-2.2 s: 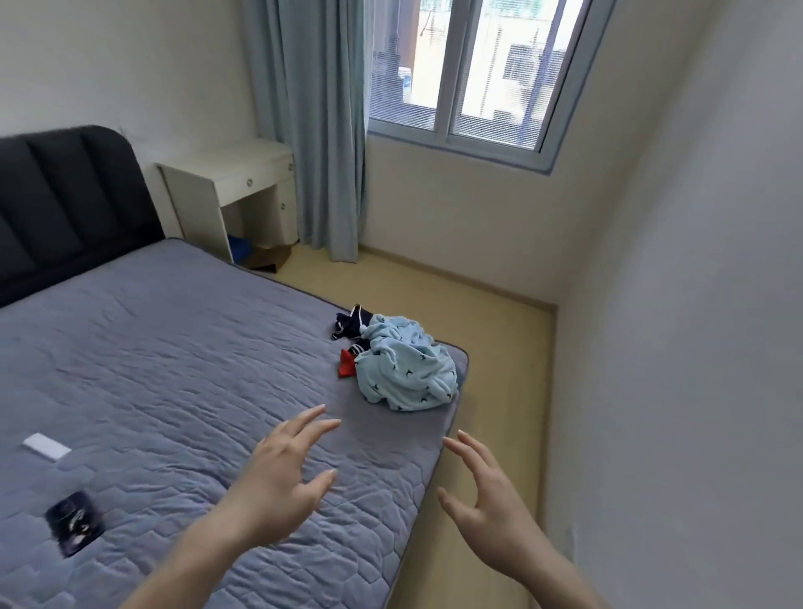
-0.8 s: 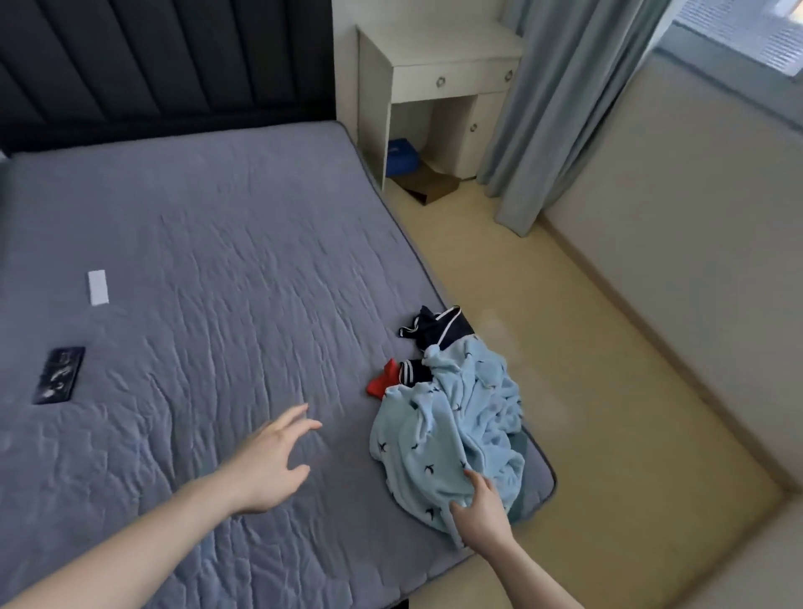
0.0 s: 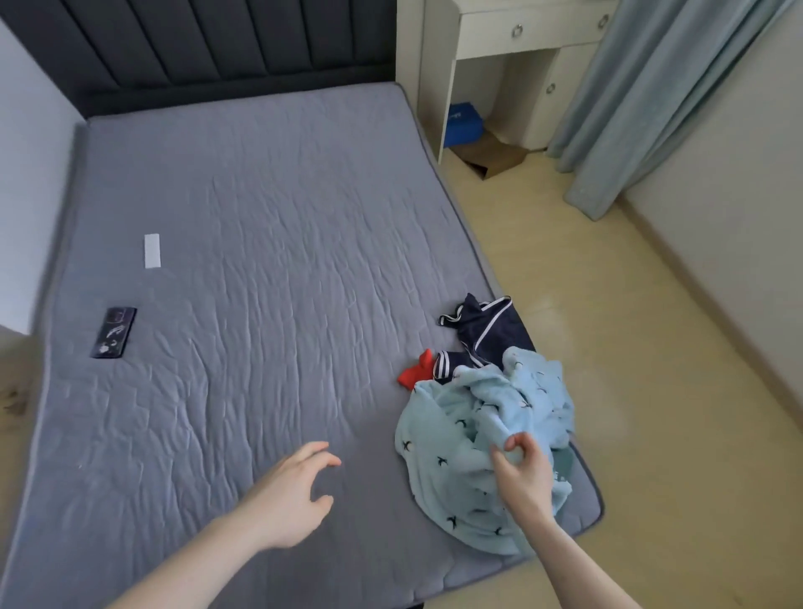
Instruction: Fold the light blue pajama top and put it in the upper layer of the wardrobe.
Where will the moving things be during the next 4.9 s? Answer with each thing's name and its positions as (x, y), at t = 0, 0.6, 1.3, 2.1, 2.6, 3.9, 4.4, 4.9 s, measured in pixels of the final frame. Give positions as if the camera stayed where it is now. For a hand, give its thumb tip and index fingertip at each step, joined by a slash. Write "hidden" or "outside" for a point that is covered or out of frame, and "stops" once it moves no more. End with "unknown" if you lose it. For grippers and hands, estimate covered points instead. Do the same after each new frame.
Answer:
light blue pajama top: (474, 458) (367, 557) outside (32, 603) outside outside outside outside
left hand: (331, 493)/(340, 457) outside outside outside outside outside unknown

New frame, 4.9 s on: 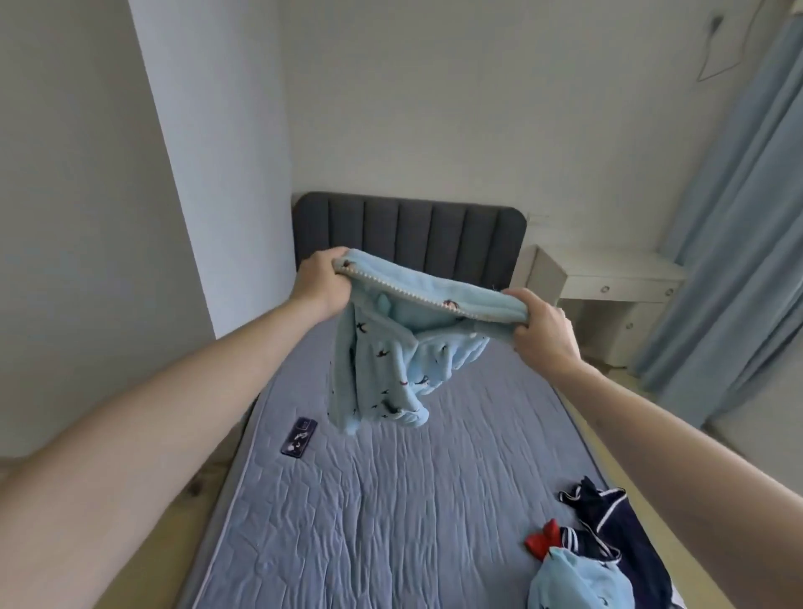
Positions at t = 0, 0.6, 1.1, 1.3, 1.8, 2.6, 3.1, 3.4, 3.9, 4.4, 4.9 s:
light blue pajama top: (401, 345) (392, 572) (388, 600) (388, 600) (388, 586) (387, 594) (389, 596) (387, 593) (391, 584) (417, 554) (425, 565)
left hand: (335, 274)/(363, 267) outside outside (322, 572)/(305, 567) (296, 554)/(293, 563) (290, 552)/(287, 552) (323, 570)/(303, 586) (305, 567)/(301, 567) (307, 528)/(307, 519) (406, 498)/(407, 468) (506, 545)/(493, 515)
right hand: (523, 329)/(502, 294) outside outside (435, 570)/(453, 556) (469, 553)/(469, 555) (475, 573)/(476, 571) (450, 553)/(463, 575) (457, 539)/(460, 539) (486, 572)/(512, 571) (483, 600)/(493, 576) outside

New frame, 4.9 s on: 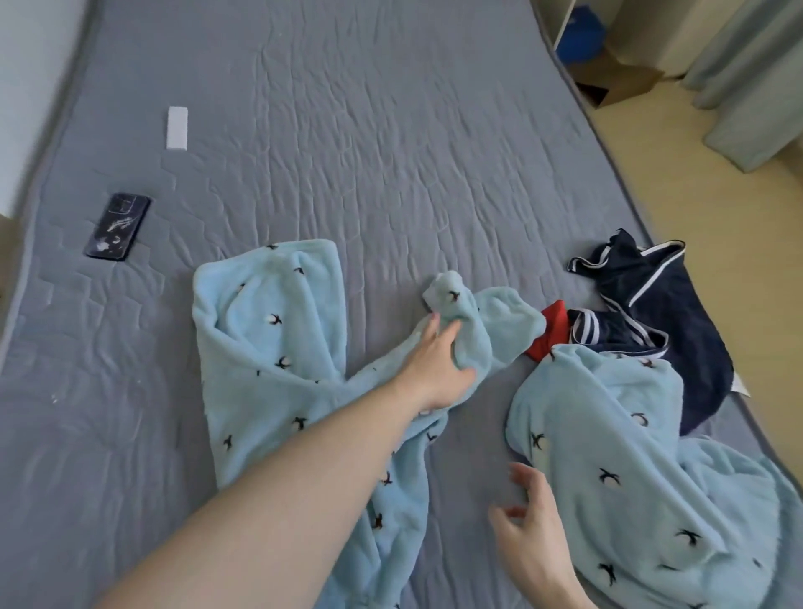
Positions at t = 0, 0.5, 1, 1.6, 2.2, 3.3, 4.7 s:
light blue pajama top: (326, 408) (323, 438) (339, 458) (328, 438) (341, 426) (363, 442) (334, 472)
left hand: (474, 367)/(453, 316) (286, 579)/(283, 565) outside (247, 363)/(218, 380) (329, 353)/(328, 315) (328, 483)/(282, 484) (300, 542)/(288, 547)
right hand: (495, 511)/(506, 468) (388, 524)/(394, 518) (393, 608)/(419, 579) (291, 490)/(323, 456) (321, 500)/(338, 481) (444, 343)/(482, 363) (374, 556)/(358, 577)

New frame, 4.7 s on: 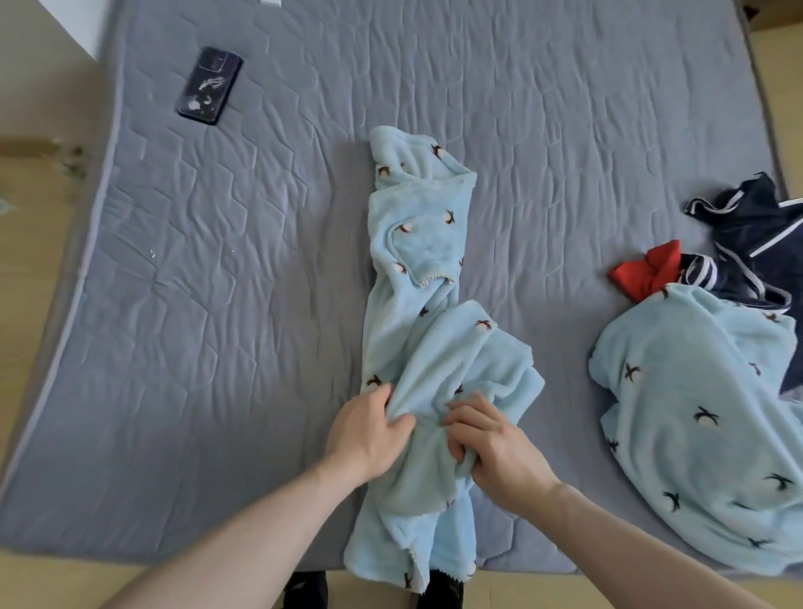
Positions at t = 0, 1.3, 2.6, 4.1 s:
light blue pajama top: (427, 364) (412, 428) (418, 310) (426, 342)
left hand: (408, 414)/(393, 417) (374, 556)/(366, 570) (385, 261)/(366, 263) (422, 280)/(400, 276)
right hand: (471, 441)/(460, 453) (419, 575)/(427, 550) (473, 326)/(513, 315) (482, 363)/(472, 359)

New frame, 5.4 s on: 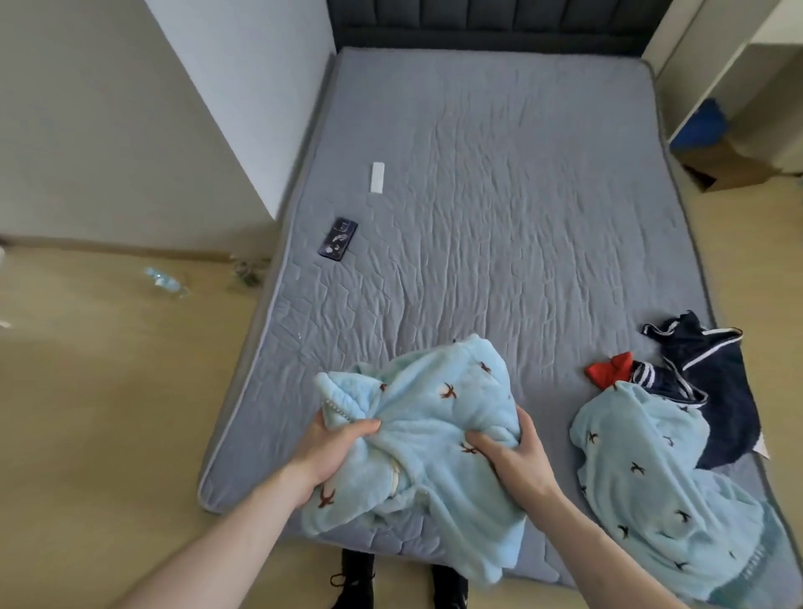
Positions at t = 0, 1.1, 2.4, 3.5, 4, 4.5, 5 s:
light blue pajama top: (427, 446) hidden hidden hidden hidden hidden outside
right hand: (467, 435)/(497, 403) outside unknown

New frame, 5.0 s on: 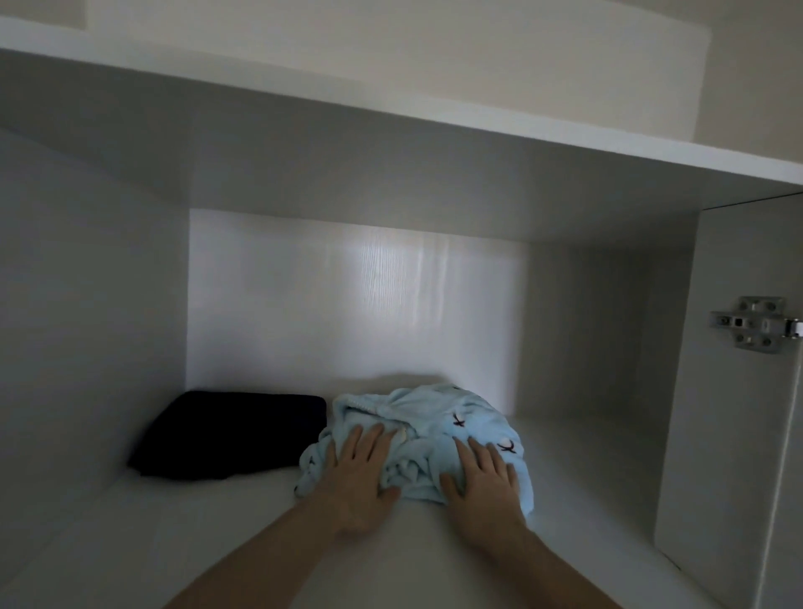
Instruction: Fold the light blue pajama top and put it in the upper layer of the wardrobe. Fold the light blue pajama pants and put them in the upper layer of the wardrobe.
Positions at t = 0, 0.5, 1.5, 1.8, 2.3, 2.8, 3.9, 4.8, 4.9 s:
light blue pajama top: (420, 442) (430, 423) (434, 411) (431, 410) (427, 418) (575, 510) hidden hidden hidden
left hand: (397, 481)/(385, 424) (410, 458)/(397, 411) (403, 442)/(371, 401) (398, 447)/(386, 404) (434, 491)/(430, 421) outside unknown
right hand: (442, 468)/(458, 432) (451, 446)/(463, 417) (455, 440)/(479, 410) (455, 447)/(481, 409) (493, 528)/(521, 467) unknown

